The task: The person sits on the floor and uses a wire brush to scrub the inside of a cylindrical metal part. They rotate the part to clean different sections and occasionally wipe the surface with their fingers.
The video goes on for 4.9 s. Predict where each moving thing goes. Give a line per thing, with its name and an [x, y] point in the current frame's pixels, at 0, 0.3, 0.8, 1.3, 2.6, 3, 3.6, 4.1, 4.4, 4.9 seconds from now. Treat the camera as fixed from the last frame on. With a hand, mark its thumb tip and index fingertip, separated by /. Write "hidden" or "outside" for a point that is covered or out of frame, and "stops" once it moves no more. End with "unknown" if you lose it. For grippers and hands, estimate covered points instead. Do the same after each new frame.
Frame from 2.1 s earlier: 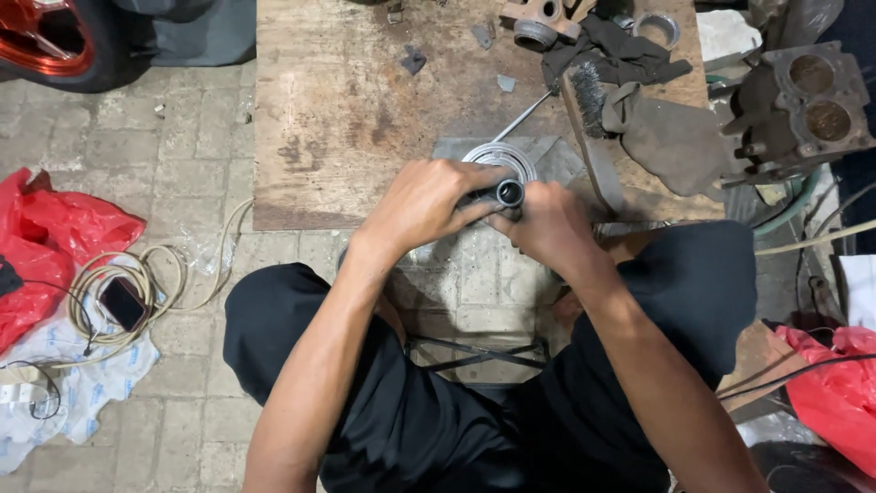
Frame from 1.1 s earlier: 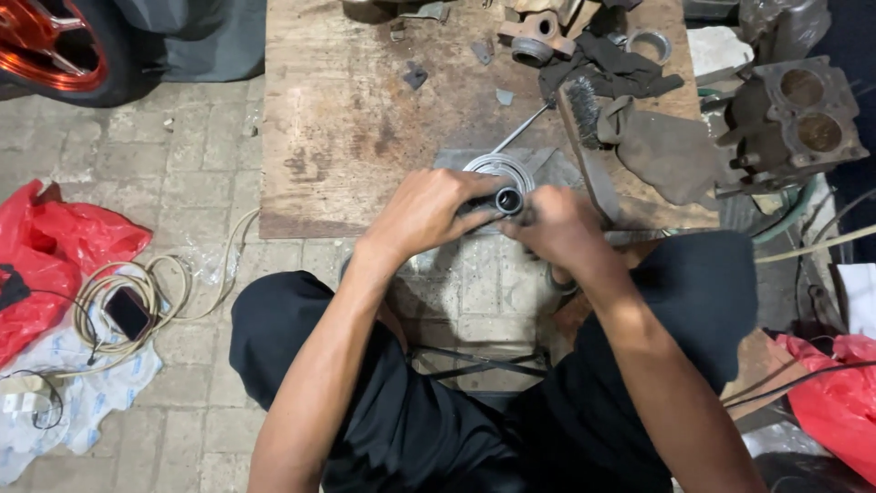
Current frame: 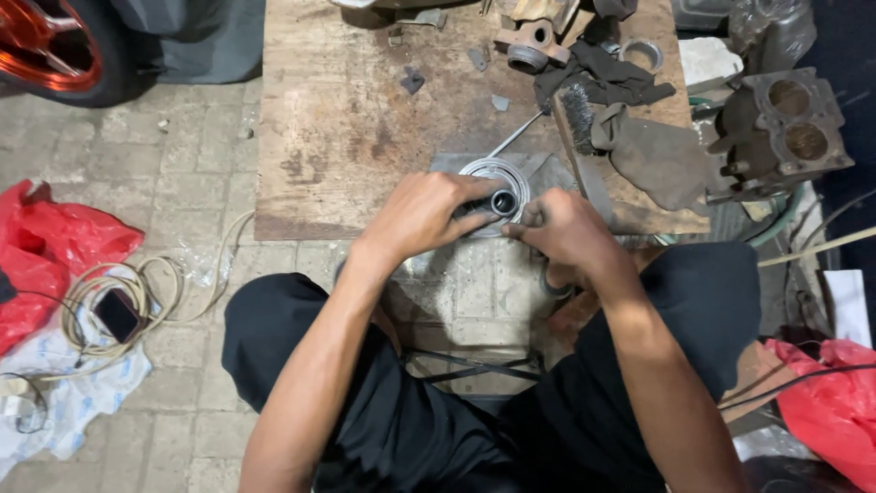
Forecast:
right hand: [510, 234]/[533, 240] [485, 236]/[506, 227] [494, 241]/[509, 223] [487, 242]/[507, 227] [484, 234]/[498, 236] [486, 237]/[510, 235] [479, 237]/[489, 230] [489, 240]/[514, 243] [477, 240]/[505, 228] [485, 241]/[499, 244]

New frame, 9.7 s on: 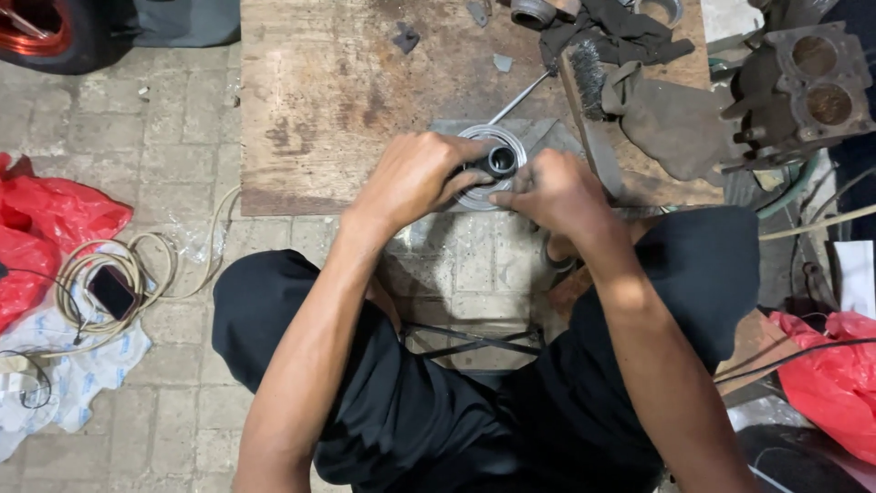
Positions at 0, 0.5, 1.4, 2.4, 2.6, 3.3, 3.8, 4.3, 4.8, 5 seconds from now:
right hand: [497, 202]/[519, 204] [497, 207]/[522, 202] [487, 214]/[508, 150] [479, 210]/[499, 129] [486, 215]/[499, 130] [477, 205]/[504, 128] [479, 206]/[502, 125] [485, 204]/[507, 123] [489, 208]/[505, 127] [482, 204]/[508, 124]

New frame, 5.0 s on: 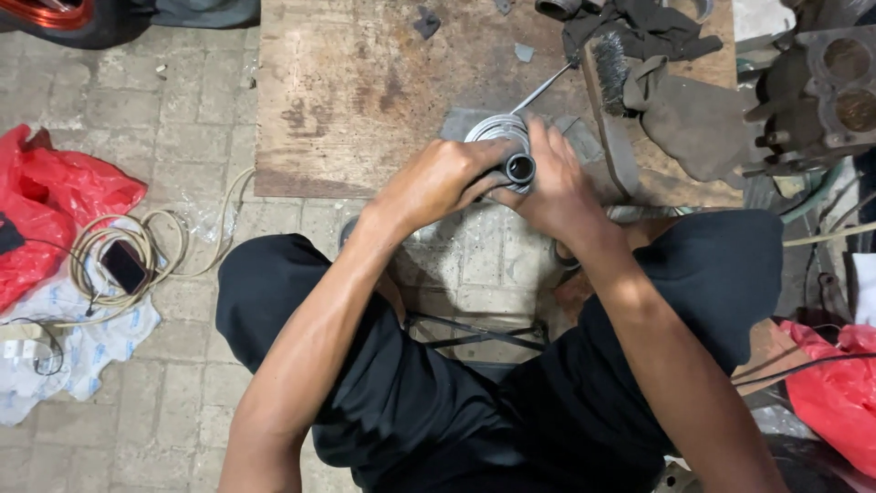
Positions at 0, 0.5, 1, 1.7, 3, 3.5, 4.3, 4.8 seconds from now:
left hand: [496, 182]/[510, 155] [497, 183]/[513, 153] [498, 180]/[512, 151] [499, 176]/[515, 147] [505, 179]/[519, 153] [508, 179]/[524, 147] [507, 171]/[521, 142] [485, 149]/[519, 140]
right hand: [494, 195]/[526, 114] [483, 194]/[524, 115] [491, 200]/[512, 114] [498, 196]/[521, 111] [494, 197]/[521, 116] [510, 198]/[525, 114] [508, 194]/[534, 111] [511, 189]/[533, 130]

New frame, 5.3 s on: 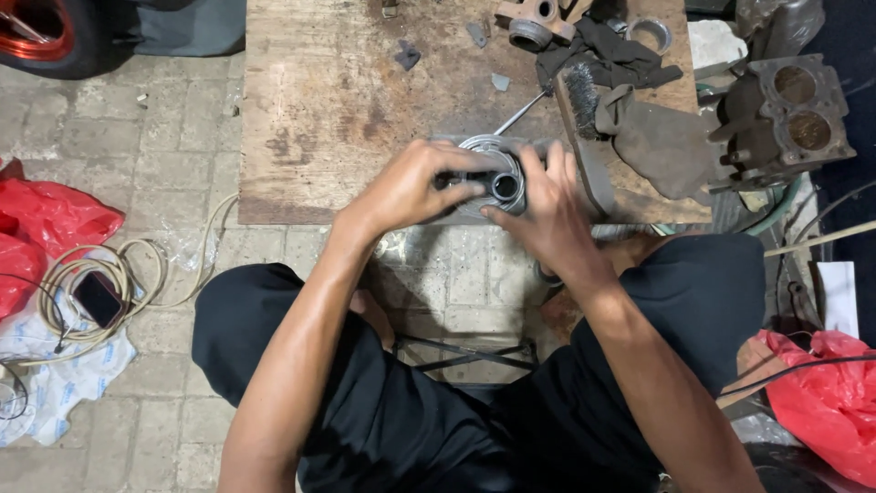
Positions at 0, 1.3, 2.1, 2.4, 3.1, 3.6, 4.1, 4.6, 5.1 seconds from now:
small gray sandpaper piece: hidden [537, 208] [517, 205] [508, 208] [510, 208] hidden hidden hidden hidden
right hand: [479, 218]/[507, 148] [511, 214]/[536, 211] [496, 210]/[516, 209] [480, 208]/[505, 211] [488, 201]/[499, 202] [478, 210]/[497, 208] [483, 201]/[497, 214] [474, 200]/[499, 215] [475, 207]/[502, 216]

